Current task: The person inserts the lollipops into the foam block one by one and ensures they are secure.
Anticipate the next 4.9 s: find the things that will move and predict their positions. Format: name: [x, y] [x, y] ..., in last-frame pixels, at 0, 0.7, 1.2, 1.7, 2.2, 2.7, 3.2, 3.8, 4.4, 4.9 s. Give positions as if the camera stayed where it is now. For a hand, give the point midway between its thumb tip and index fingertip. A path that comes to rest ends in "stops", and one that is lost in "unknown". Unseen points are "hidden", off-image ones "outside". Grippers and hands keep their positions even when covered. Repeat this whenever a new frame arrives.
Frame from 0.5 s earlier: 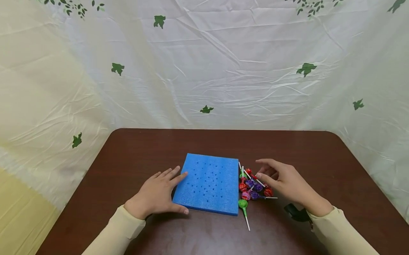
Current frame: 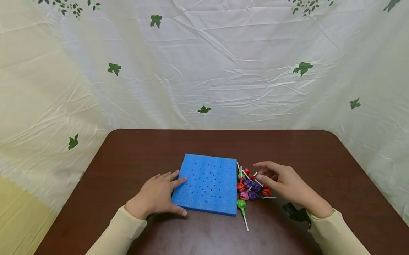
purple and red wrapped lollipop: [252, 195] [252, 195] [252, 195] [252, 194] [253, 191] [248, 181] [233, 169] [213, 151] [202, 150] [201, 153]
right hand: [260, 172] [257, 185] [257, 192] [257, 194] [257, 191] [251, 182] [237, 169] [218, 151] [209, 149] [207, 152]

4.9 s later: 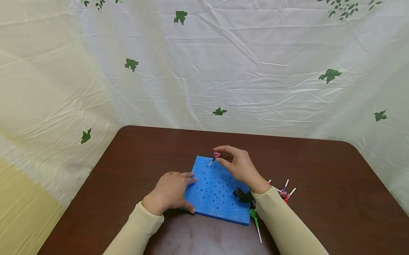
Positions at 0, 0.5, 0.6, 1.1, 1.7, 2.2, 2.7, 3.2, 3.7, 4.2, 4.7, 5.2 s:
purple and red wrapped lollipop: [216, 156] [211, 157] [209, 158] [210, 158] [209, 158] [207, 158] [204, 162] stops
right hand: [222, 155] [216, 156] [215, 157] [216, 156] [215, 157] [215, 156] [219, 155] [216, 156] [238, 153] [275, 167] [291, 178] [289, 197]

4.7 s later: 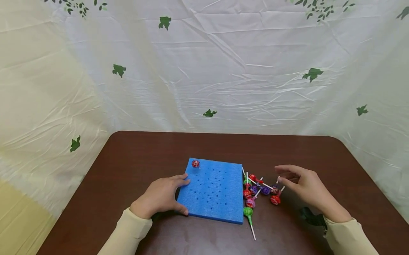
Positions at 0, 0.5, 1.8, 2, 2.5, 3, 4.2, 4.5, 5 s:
red wrapped lollipop: [275, 200] [274, 200] [275, 195] [274, 191] [255, 178] [228, 161] [218, 158] [217, 159] [216, 161]
right hand: [280, 175] [280, 193] [278, 194] [277, 190] [258, 178] [233, 161] [222, 159] [222, 160] [220, 161]

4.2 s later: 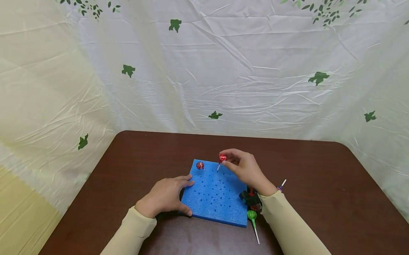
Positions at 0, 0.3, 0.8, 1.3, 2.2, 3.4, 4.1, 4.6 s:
right hand: [227, 160] [227, 161] [226, 162] [225, 164] [225, 163] [273, 167] [282, 179] [279, 183]

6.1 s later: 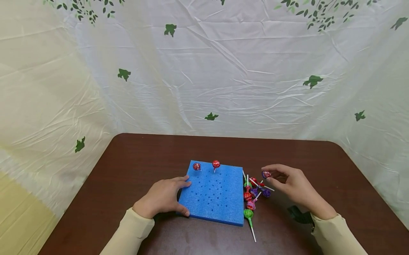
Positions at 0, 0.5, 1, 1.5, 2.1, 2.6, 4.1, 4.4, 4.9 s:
purple and pink wrapped lollipop: [267, 174] [246, 163] [229, 164] [229, 164] [228, 165] stops
right hand: [270, 174] [251, 164] [235, 164] unknown

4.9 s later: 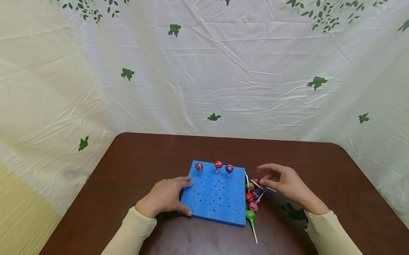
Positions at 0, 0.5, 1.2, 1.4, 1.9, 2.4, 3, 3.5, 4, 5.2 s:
dark purple wrapped lollipop: [268, 193] [268, 193] [268, 195] [267, 195] [265, 196] [267, 188] [255, 184] [247, 180] [237, 177] [207, 171]
right hand: [264, 175] [272, 187] [272, 190] [272, 192] [271, 193] [272, 188] [260, 184] [252, 180] [241, 177] [213, 171]

